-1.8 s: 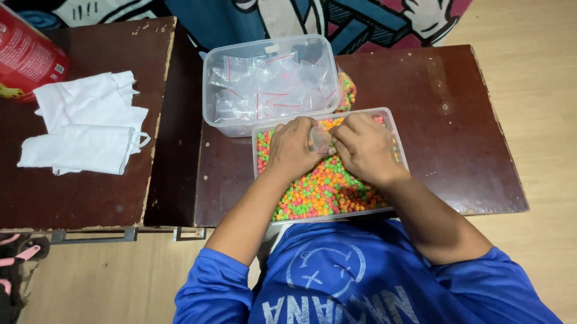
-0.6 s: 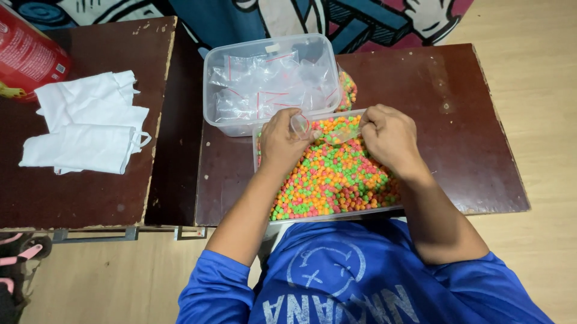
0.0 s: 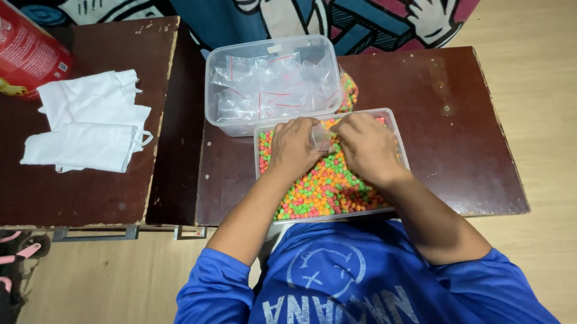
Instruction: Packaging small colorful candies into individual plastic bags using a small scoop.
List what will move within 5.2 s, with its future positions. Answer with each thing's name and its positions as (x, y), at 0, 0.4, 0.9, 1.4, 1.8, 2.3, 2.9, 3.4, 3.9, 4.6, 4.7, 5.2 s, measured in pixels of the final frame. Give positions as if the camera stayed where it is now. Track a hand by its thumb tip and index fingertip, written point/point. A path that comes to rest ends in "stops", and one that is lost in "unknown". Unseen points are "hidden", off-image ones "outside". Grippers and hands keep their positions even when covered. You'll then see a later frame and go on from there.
small clear zip bag with red seal: (318, 138) (299, 125) (301, 126) (304, 128) (319, 139) (299, 125) (299, 125) (301, 128) (302, 127) (317, 137) (317, 138) (306, 129)
small clear plastic scoop: (327, 134) (337, 143) (342, 144) (347, 138) (332, 133) (336, 144) (343, 119) (345, 141) (346, 143) (327, 132) (324, 137) (360, 165)
left hand: (332, 150)/(317, 124) (318, 132)/(297, 110) (318, 131)/(300, 112) (322, 137)/(303, 115) (331, 152)/(318, 127) (317, 131)/(298, 112) (318, 131)/(299, 114) (320, 134)/(301, 115) (321, 136)/(302, 116) (333, 150)/(315, 124) (330, 152)/(317, 126) (321, 137)/(304, 116)
right hand: (341, 136)/(340, 138) (357, 133)/(357, 134) (359, 137)/(363, 140) (366, 131)/(369, 133) (355, 130)/(350, 127) (358, 135)/(352, 137) (361, 123)/(357, 115) (360, 135)/(365, 136) (365, 135)/(368, 137) (348, 133)/(340, 131) (339, 137)/(335, 138) (380, 162)/(379, 161)

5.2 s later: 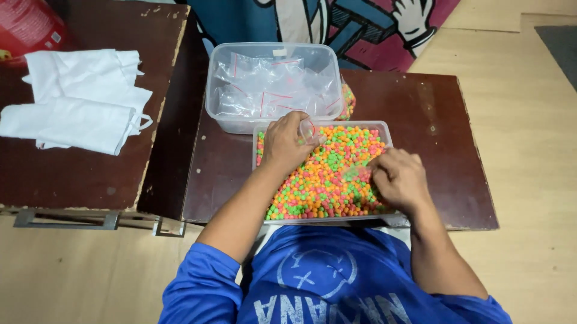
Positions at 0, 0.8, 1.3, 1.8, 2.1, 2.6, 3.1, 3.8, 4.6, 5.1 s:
small clear zip bag with red seal: (307, 131) (312, 136) (322, 149) (323, 150) (324, 151) (316, 142) (315, 140) (318, 144) (318, 143) (311, 136)
small clear plastic scoop: (355, 172) (354, 161) (350, 162) (348, 150) (333, 149) (356, 193) (350, 170) (340, 144) (328, 139) (330, 189)
left hand: (321, 141)/(307, 119) (323, 148)/(311, 124) (325, 155)/(323, 136) (330, 162)/(324, 137) (333, 161)/(326, 136) (328, 149)/(317, 128) (323, 152)/(315, 127) (333, 156)/(321, 130) (331, 158)/(320, 130) (326, 143)/(310, 120)
right hand: (375, 170)/(374, 169) (370, 169)/(368, 159) (368, 169)/(367, 163) (367, 158)/(367, 148) (345, 154)/(349, 151) (366, 188)/(372, 185) (364, 171)/(364, 166) (358, 146)/(361, 140) (342, 143)/(347, 139) (344, 186)/(344, 184)

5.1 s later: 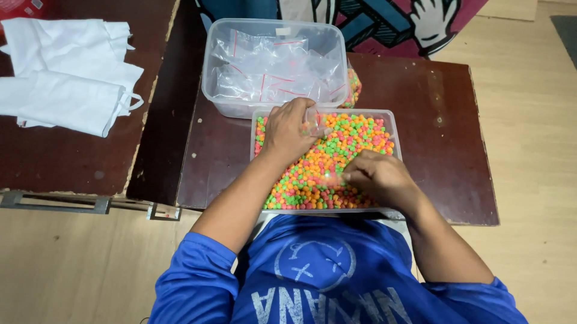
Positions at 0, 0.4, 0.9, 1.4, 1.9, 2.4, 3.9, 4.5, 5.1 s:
small clear plastic scoop: (330, 179) (338, 164) (350, 157) (352, 150) (345, 153) (345, 156) (342, 151) (350, 150) (338, 131)
left hand: (328, 131)/(313, 106) (325, 134)/(313, 108) (328, 134)/(313, 110) (327, 135)/(314, 111) (327, 136)/(315, 113) (324, 139)/(316, 113) (324, 135)/(318, 115) (326, 139)/(316, 114) (331, 145)/(320, 117)
right hand: (344, 178)/(345, 175) (353, 163)/(354, 159) (362, 160)/(363, 153) (364, 154)/(365, 150) (362, 155)/(363, 150) (358, 159)/(359, 154) (356, 153)/(357, 149) (360, 152)/(363, 149) (357, 134)/(359, 129)

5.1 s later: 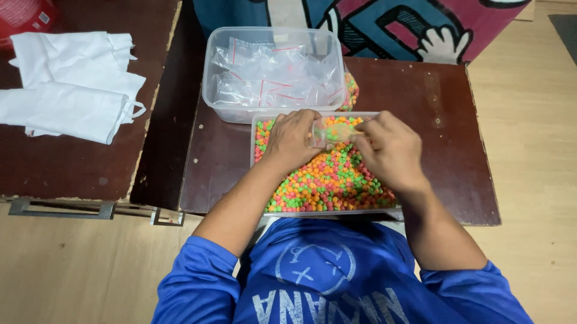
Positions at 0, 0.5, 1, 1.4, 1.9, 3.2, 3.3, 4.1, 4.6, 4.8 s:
small clear zip bag with red seal: (318, 134) (313, 129) (311, 126) (311, 127) (314, 129) (312, 129) (312, 129) (316, 131) (313, 128) (309, 125)
small clear plastic scoop: (337, 133) (350, 125) (334, 169) (337, 165) (349, 155) (340, 149) (339, 148) (343, 126) (340, 116) (331, 138)
left hand: (331, 147)/(319, 120) (330, 141)/(314, 111) (328, 139)/(312, 110) (327, 140)/(311, 112) (329, 142)/(314, 115) (327, 139)/(312, 114) (327, 140)/(312, 114) (327, 144)/(315, 118) (324, 139)/(314, 114) (324, 137)/(311, 112)
right hand: (355, 136)/(357, 130) (368, 131)/(371, 125) (340, 169)/(344, 166) (349, 165)/(351, 161) (366, 156)/(368, 151) (353, 148)/(356, 146) (353, 149)/(356, 146) (361, 127)/(363, 121) (356, 121)/(359, 115) (346, 135)/(350, 134)

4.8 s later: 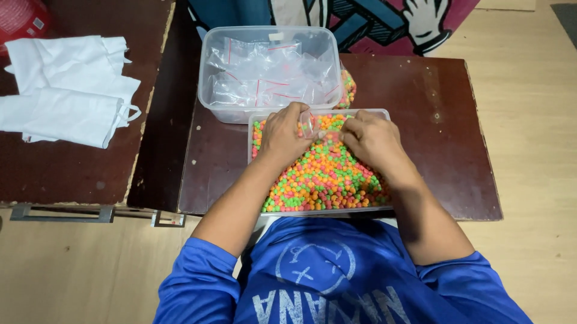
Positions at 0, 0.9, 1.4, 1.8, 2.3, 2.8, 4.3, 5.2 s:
small clear zip bag with red seal: (307, 124) (303, 122) (304, 123) (310, 128) (313, 130) (296, 117) (311, 130) (305, 123)
small clear plastic scoop: (329, 136) (334, 144) (344, 137) (345, 125) (336, 121) (336, 139) (325, 122) (342, 153)
left hand: (322, 135)/(308, 111) (317, 127)/(302, 108) (318, 130)/(304, 111) (320, 139)/(309, 115) (322, 139)/(313, 116) (318, 124)/(299, 97) (321, 142)/(311, 113) (325, 135)/(308, 110)
right hand: (344, 133)/(348, 132) (345, 141)/(349, 139) (359, 130)/(365, 133) (366, 121)/(368, 124) (358, 120)/(356, 121) (346, 137)/(351, 137) (341, 118)/(346, 117) (352, 146)/(359, 146)

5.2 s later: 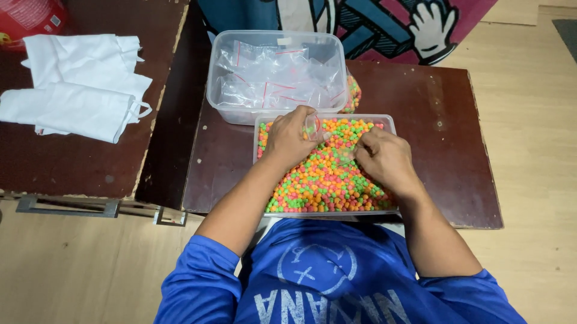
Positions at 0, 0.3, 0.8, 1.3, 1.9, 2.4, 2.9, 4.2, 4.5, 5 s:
small clear zip bag with red seal: (311, 127) (312, 128) (317, 133) (302, 120) (303, 122) (308, 126) (315, 131) (311, 127) (312, 130) (314, 133)
small clear plastic scoop: (346, 157) (347, 151) (336, 129) (352, 133) (343, 154) (343, 158) (354, 138) (352, 157) (351, 146) (333, 123)
left hand: (331, 139)/(314, 114) (328, 139)/(313, 114) (332, 146)/(318, 119) (319, 128)/(310, 108) (326, 133)/(310, 108) (329, 138)/(312, 111) (328, 142)/(315, 115) (326, 139)/(313, 113) (328, 138)/(314, 116) (328, 145)/(317, 117)
right hand: (357, 150)/(363, 151) (361, 147)/(365, 149) (356, 123)/(360, 126) (373, 129)/(378, 132) (354, 150)/(361, 151) (355, 153)/(358, 153) (376, 133)/(379, 134) (365, 151)/(370, 152) (370, 142)/(372, 143) (352, 115)/(358, 120)

